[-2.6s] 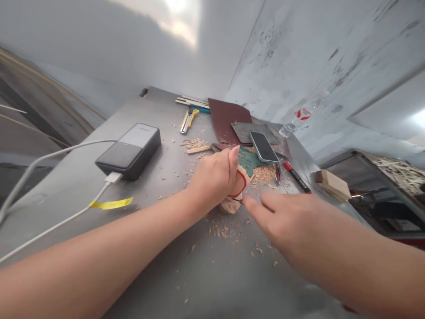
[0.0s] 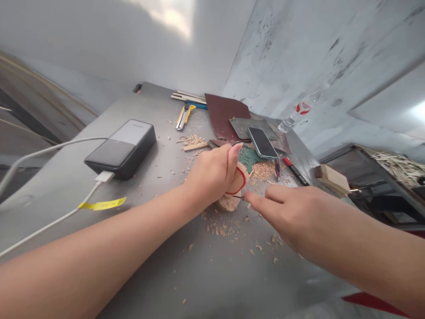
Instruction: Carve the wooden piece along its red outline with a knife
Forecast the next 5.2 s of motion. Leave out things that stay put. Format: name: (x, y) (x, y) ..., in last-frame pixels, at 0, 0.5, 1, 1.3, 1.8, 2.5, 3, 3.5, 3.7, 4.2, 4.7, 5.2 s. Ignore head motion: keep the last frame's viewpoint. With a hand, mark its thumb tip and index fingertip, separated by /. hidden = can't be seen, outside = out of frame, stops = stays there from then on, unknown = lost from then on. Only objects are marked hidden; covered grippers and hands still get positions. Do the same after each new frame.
wooden block with red outline and flower: (235, 178) (235, 179) (237, 180) (234, 177) (238, 178) (239, 177) (234, 173) (225, 163) (224, 160) (218, 152) (217, 160) (218, 164)
carving knife with wooden handle: (258, 201) (256, 203) (253, 199) (247, 206) (263, 214) (256, 197) (251, 186) (258, 169) (265, 150) (252, 141) (258, 156) (252, 158)
left hand: (241, 147)/(232, 168) (241, 147)/(233, 168) (241, 149)/(234, 167) (240, 147)/(231, 167) (239, 148)/(229, 169) (246, 148)/(232, 168) (250, 146)/(234, 162) (234, 126)/(223, 151) (229, 117)/(224, 146) (226, 112)/(220, 145) (218, 110)/(220, 147) (218, 119)/(216, 150)
right hand: (282, 212)/(251, 203) (278, 211)/(256, 209) (258, 200)/(265, 210) (273, 228)/(250, 219) (259, 213)/(263, 222) (249, 203)/(249, 199) (243, 191)/(245, 185) (252, 169)/(251, 159) (266, 130)/(260, 143) (273, 103)/(255, 151) (275, 126)/(277, 164) (271, 125)/(270, 165)

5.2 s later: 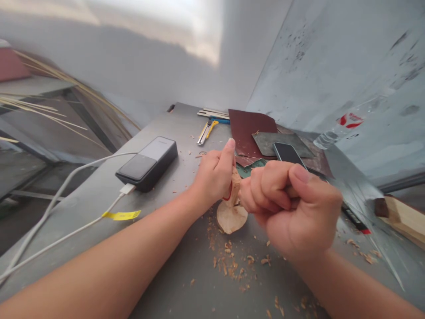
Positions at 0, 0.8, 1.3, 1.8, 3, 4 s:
wooden block with red outline and flower: (232, 187) (234, 187) (236, 190) (237, 188) (237, 189) (224, 173)
carving knife with wooden handle: (267, 195) (269, 199) (260, 218) (258, 214) (262, 220) hidden
plain round wood slice: (232, 216) (232, 216) (232, 216) (232, 216) (232, 216) (204, 236)
left hand: (235, 138)/(231, 171) (242, 141)/(239, 174) (238, 147)/(229, 173) (236, 147)/(229, 174) (237, 147)/(228, 172) (221, 136)/(220, 158)
right hand: (293, 158)/(295, 206) (286, 167)/(290, 210) (282, 196)/(285, 241) (274, 193)/(269, 231) (288, 213)/(281, 241) (211, 255)/(212, 232)

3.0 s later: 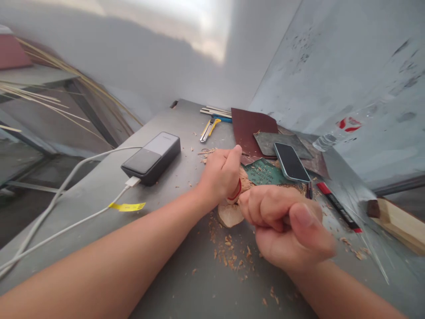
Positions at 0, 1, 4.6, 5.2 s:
wooden block with red outline and flower: (239, 185) (227, 170) (235, 198) (236, 198)
plain round wood slice: (231, 212) (207, 228) (227, 221) (227, 221)
left hand: (241, 145)/(231, 169) (225, 134)/(224, 155) (246, 168)/(235, 186) (243, 168)/(234, 181)
right hand: (291, 205)/(282, 232) (214, 245)/(214, 225) unknown

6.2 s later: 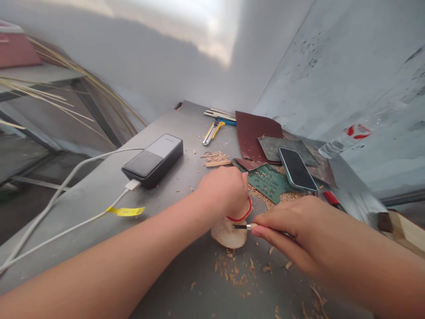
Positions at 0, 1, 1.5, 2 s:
right hand: (254, 225)/(275, 248) (254, 225)/(265, 241) unknown

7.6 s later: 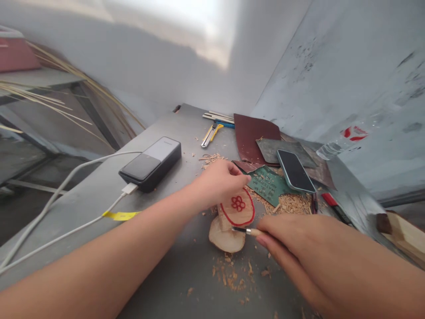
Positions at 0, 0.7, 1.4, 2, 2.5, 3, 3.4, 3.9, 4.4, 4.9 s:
wooden block with red outline and flower: (236, 205) (255, 179) (227, 169) (223, 180) (226, 184) (224, 181) (223, 172) (229, 173) (236, 183) (243, 202)
carving knife with wooden handle: hidden (269, 202) (261, 195) (249, 211) (248, 215) (255, 207) (255, 209) (266, 199) (360, 201) (283, 207)
left hand: (250, 178)/(244, 184) (252, 151)/(273, 160) (232, 145)/(251, 161) (239, 155)/(238, 171) (247, 158)/(240, 178) (235, 156)/(237, 170) (234, 144)/(238, 163) (248, 146)/(244, 151) (253, 152)/(257, 162) (258, 179)/(254, 183)

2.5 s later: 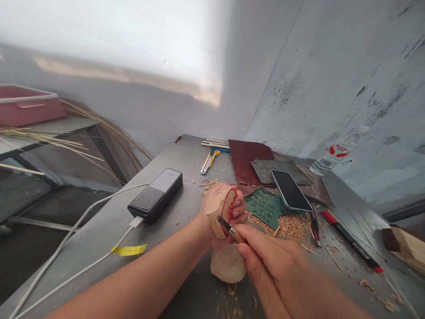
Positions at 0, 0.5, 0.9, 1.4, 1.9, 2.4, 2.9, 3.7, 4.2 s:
wooden block with red outline and flower: (221, 212) (220, 208) (218, 200) (222, 202) (230, 210) (236, 229) (235, 230) (239, 233) (242, 234)
carving knife with wooden handle: (242, 241) (246, 233) (246, 234) (256, 224) (313, 225) (264, 232) (260, 233) (253, 225) (303, 242)
left hand: (238, 185)/(233, 205) (229, 183)/(230, 198) (226, 173)/(229, 192) (236, 178)/(234, 180) (242, 181)/(246, 189) (247, 207)/(244, 210) (248, 199)/(241, 210) unknown
right hand: (242, 243)/(225, 239) (243, 236)/(233, 250) (237, 233)/(239, 254) (251, 228)/(252, 225) (301, 232)/(283, 221) (255, 216)/(255, 234) (253, 228)/(255, 244) (246, 222)/(249, 239) (318, 212)/(322, 272)

